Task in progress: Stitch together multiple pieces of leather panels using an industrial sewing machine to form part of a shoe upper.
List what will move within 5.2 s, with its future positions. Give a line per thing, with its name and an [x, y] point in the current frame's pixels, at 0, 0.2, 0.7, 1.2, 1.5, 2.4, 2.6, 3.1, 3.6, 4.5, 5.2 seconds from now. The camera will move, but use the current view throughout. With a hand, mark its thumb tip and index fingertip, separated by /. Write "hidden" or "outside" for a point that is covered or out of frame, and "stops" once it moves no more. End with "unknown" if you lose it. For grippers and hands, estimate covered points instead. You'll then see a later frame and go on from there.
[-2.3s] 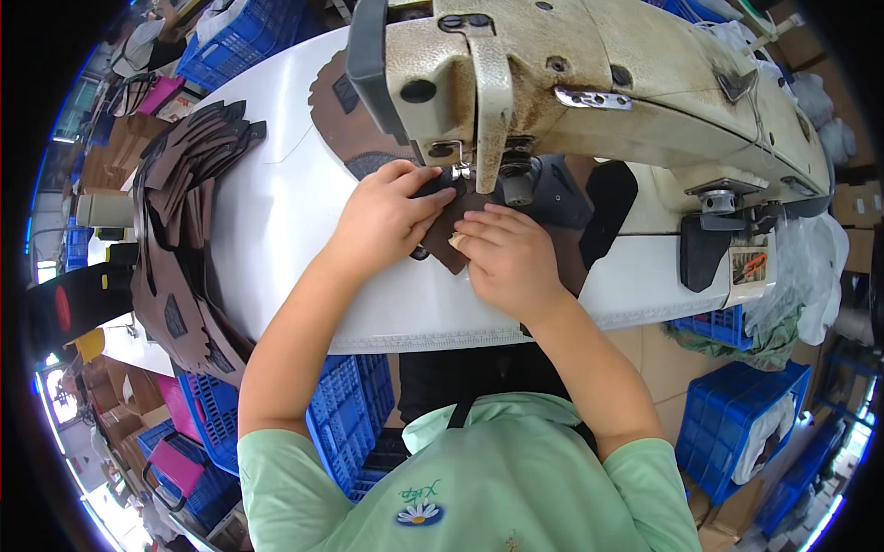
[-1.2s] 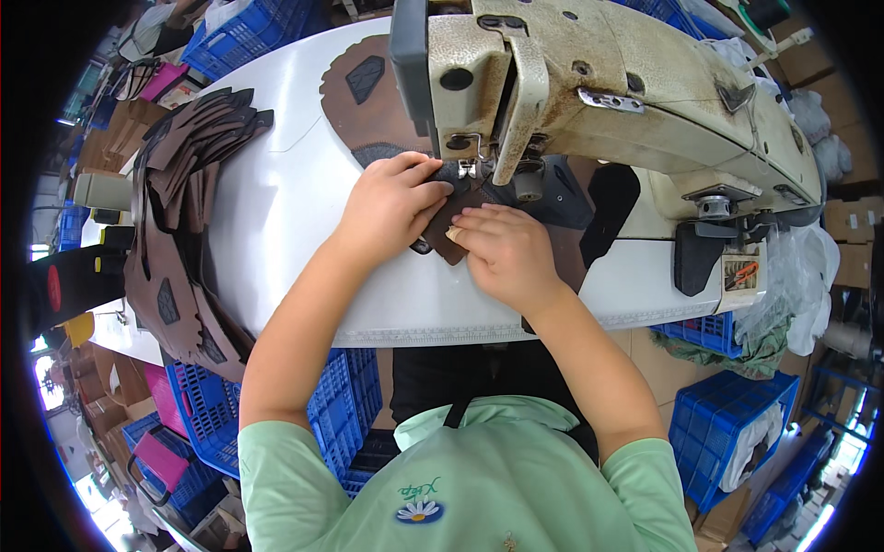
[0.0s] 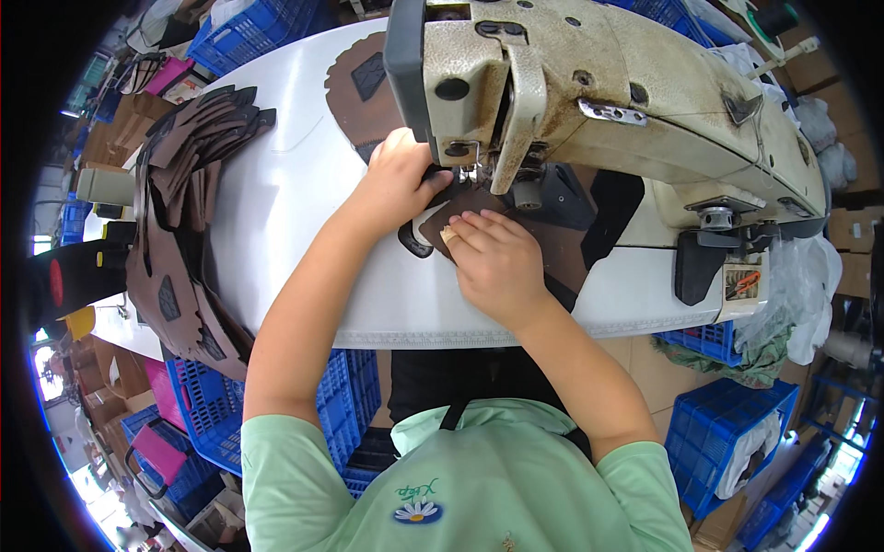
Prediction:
brown leather shoe upper panel: [472, 197] [473, 197] [471, 188] [465, 185] [459, 190] [455, 187] [448, 177] [431, 168] [431, 168] [429, 158] [429, 152]
left hand: [446, 180]/[451, 156] [446, 174]/[449, 153] [448, 166]/[457, 143] [441, 163]/[448, 156] [428, 190]/[435, 164] [418, 189]/[428, 175] [406, 203]/[427, 169] [404, 223]/[429, 184] [404, 220]/[432, 182] [405, 214]/[426, 181] [420, 199]/[431, 167]
right hand: [458, 250]/[453, 231] [455, 246]/[450, 227] [444, 230]/[439, 206] [444, 231]/[440, 207] [478, 240]/[469, 223] [497, 249]/[478, 226] [509, 242]/[488, 217] [501, 228]/[480, 211] [507, 228]/[487, 215] [503, 234]/[482, 219] [507, 222]/[484, 210]

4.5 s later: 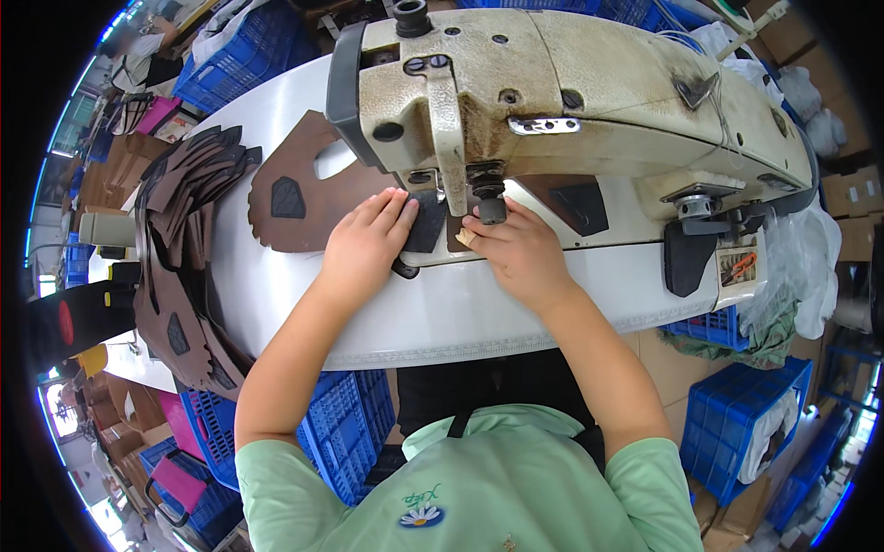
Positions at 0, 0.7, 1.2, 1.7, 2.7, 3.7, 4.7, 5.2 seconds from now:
brown leather shoe upper panel: [407, 182] [407, 176] [402, 181] [400, 170] [390, 175] [385, 172] [382, 167] [376, 174]
left hand: [391, 238]/[408, 204] [403, 222]/[411, 190] [403, 243]/[419, 227] [414, 230]/[428, 210] [406, 238]/[421, 215] [415, 225]/[426, 206] [426, 205]/[428, 197] [412, 217]/[423, 208]
right hand: [486, 247]/[464, 235] [489, 235]/[466, 227] [490, 233]/[472, 228] [490, 212]/[480, 209] [480, 219]/[473, 213] [479, 213]/[474, 209] [487, 204]/[473, 196] [488, 204]/[474, 196]

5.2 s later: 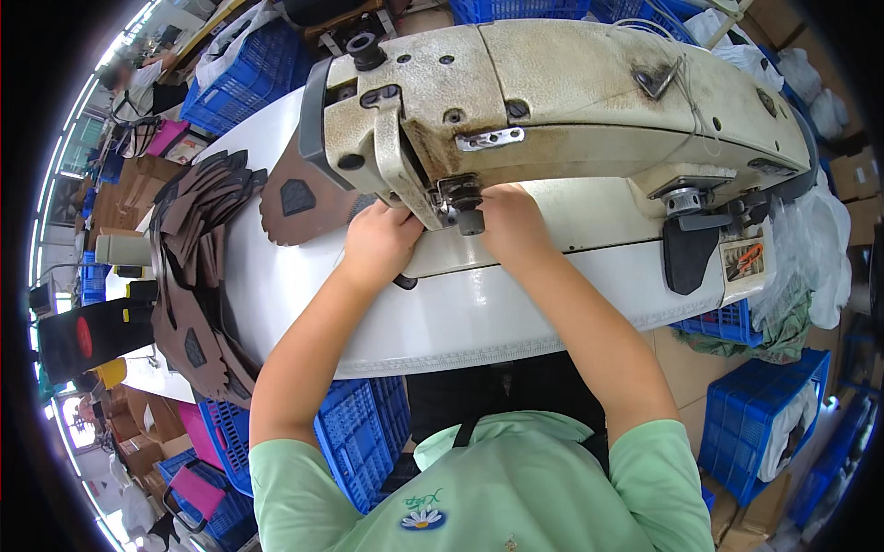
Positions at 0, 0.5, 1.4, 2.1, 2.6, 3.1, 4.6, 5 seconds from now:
brown leather shoe upper panel: [373, 190] [371, 185] [367, 172] [365, 183] [350, 186] [339, 211] [313, 206] [316, 194]
orange thread snips: [747, 257] [747, 257] [747, 257] [747, 257] [736, 258] [690, 303] [446, 247] [418, 213]
gray sewing machine handwheel: [807, 168] [807, 168] [794, 152] [802, 171] stops
left hand: [411, 229]/[421, 221] [415, 217]/[427, 206] [408, 210]/[414, 198] [399, 218]/[410, 200] [373, 209]/[385, 189] [384, 227]/[377, 203] [373, 226]/[375, 192] [371, 209]/[367, 169]
right hand: [483, 213]/[469, 206] [481, 208]/[467, 199] [769, 191]/[771, 184] [798, 173]/[794, 171] [736, 259]/[733, 251] [707, 274]/[696, 253] [434, 270]/[438, 230] [421, 225]/[423, 185]

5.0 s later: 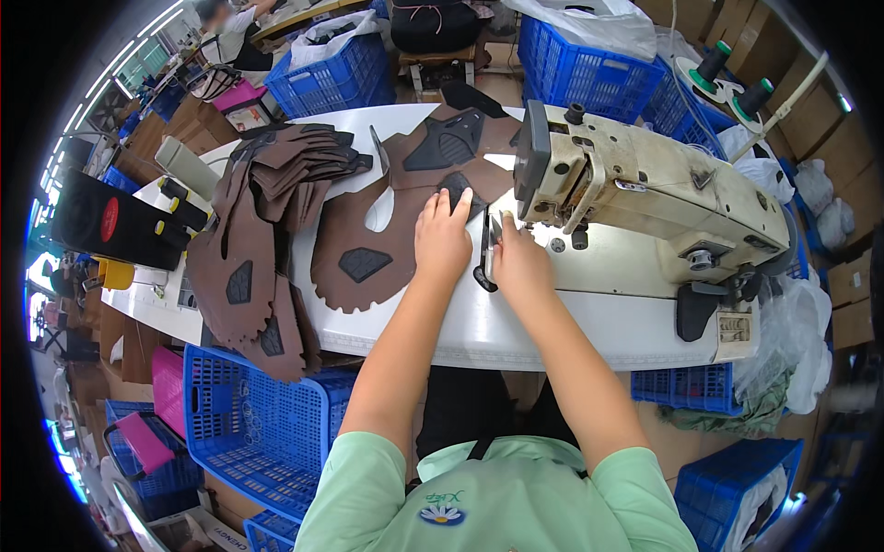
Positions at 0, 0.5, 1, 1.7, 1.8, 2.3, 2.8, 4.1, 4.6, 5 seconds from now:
brown leather shoe upper panel: [414, 196] [416, 194] [427, 185] [398, 219] [395, 218] [382, 227] [388, 225] [497, 384] [548, 389] [550, 389]
orange thread snips: [496, 240] [491, 229] [502, 262] [734, 328] stops
black leather patch: hidden hidden hidden hidden hidden hidden [762, 266] [571, 396] [603, 376] [603, 375]
left hand: [456, 225]/[465, 191] [457, 228]/[462, 193] [452, 225]/[462, 191] [426, 225]/[437, 191] [428, 226]/[440, 195] [426, 224]/[429, 208] [430, 222]/[433, 206] [493, 466]/[510, 470] [516, 332]/[519, 290] [520, 311]/[518, 280]
right hand: [498, 249]/[508, 219] [498, 235]/[501, 225] [500, 282]/[505, 251] [719, 338]/[721, 328] [722, 339]/[722, 331] [729, 267]/[738, 249] [749, 264]/[767, 260] [580, 414]/[572, 388] [605, 384]/[595, 378] [608, 382]/[597, 378]

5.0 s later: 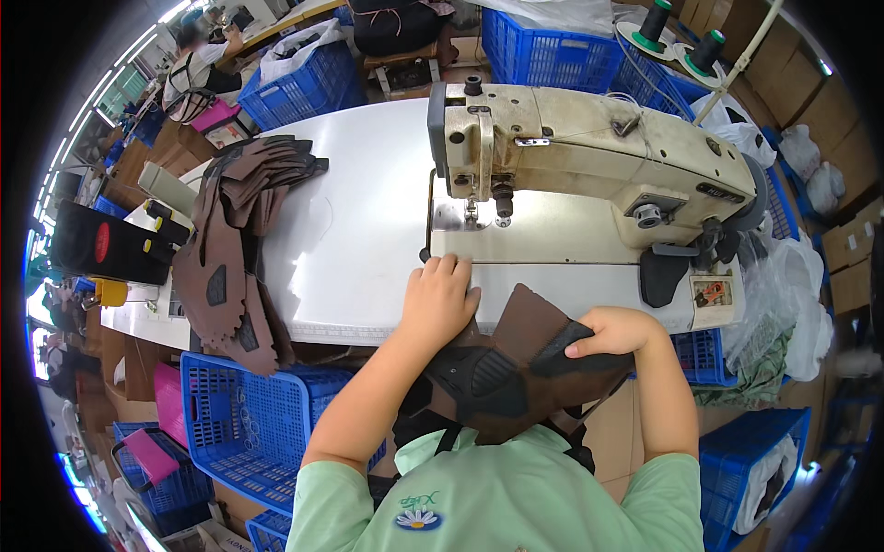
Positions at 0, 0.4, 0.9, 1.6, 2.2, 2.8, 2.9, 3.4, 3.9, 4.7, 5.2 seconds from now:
brown leather shoe upper panel: [508, 366] [503, 355] [488, 347] [497, 336] [486, 333] [486, 335] [486, 336] [486, 334] [486, 334] [483, 321] [482, 317]
black leather patch: [564, 348] [559, 343] [538, 334] [579, 270] [490, 259] [490, 250] [490, 249] [491, 249] [490, 250] [489, 241] [487, 237]
left hand: [473, 289]/[469, 259] [474, 254]/[477, 226] [459, 249]/[439, 218] [466, 282]/[469, 249] [459, 277]/[464, 242] stops
right hand: [567, 355]/[559, 352] [563, 350]/[554, 347] [543, 344]/[534, 340] [579, 305]/[576, 293] [488, 291]/[492, 259] [489, 289]/[488, 256] [488, 290]/[488, 256] [488, 293]/[488, 259] [493, 293]/[489, 262] [491, 277]/[488, 249] [490, 274]/[486, 245]

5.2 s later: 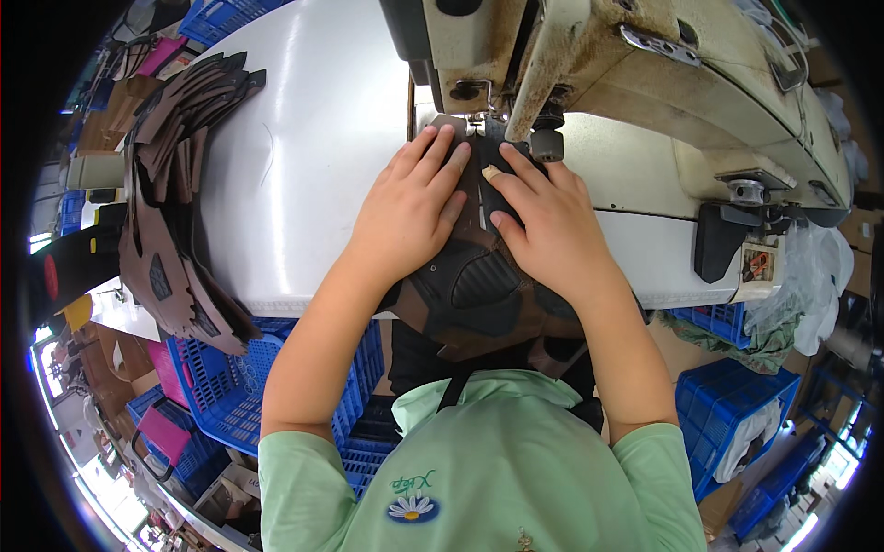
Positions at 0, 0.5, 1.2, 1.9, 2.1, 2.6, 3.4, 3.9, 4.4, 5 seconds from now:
brown leather shoe upper panel: [490, 279] [494, 280] [483, 277] [488, 279] [490, 278] [489, 267] [489, 251] [487, 236] stops
left hand: [455, 194]/[466, 145] [455, 196]/[466, 148] [445, 193]/[458, 147] [450, 201]/[450, 152] [453, 197]/[452, 149] [453, 183]/[448, 135] [455, 165]/[446, 121] [453, 145]/[444, 119] [451, 157]/[441, 125] [458, 169]/[446, 127]
right hand: [501, 216]/[497, 175] [503, 221]/[499, 178] [493, 215]/[489, 177] [507, 227]/[495, 189] [507, 225]/[496, 187] [506, 212]/[497, 175] [517, 204]/[514, 175] [507, 183]/[506, 155] [519, 178]/[527, 163] [510, 176]/[508, 167]

